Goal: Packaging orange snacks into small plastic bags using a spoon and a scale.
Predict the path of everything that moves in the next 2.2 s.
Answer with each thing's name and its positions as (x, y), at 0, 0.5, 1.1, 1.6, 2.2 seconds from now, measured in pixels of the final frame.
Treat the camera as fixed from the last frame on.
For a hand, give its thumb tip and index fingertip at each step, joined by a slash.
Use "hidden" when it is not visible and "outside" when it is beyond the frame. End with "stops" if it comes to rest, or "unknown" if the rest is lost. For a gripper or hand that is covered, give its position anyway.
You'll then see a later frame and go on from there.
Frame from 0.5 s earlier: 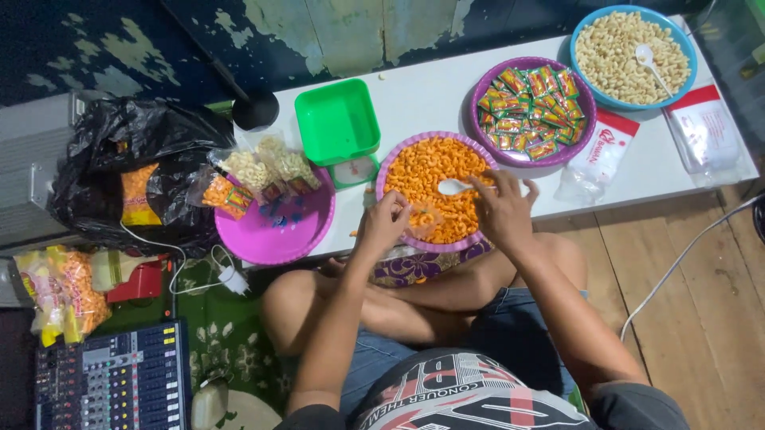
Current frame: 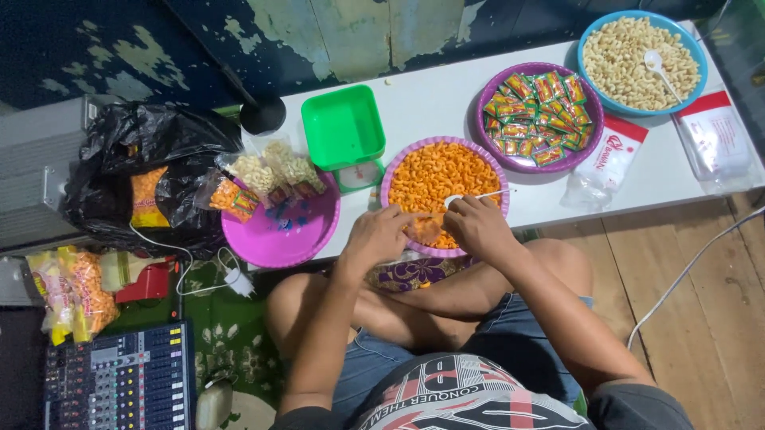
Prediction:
left hand: (399, 231)/(410, 223) (423, 217)/(416, 218) (416, 217)/(392, 210) (425, 209)/(417, 215) (409, 212)/(412, 219)
right hand: (445, 222)/(452, 224) (445, 219)/(452, 173) (429, 244)/(421, 215) (438, 226)/(434, 219) (492, 165)/(483, 167)

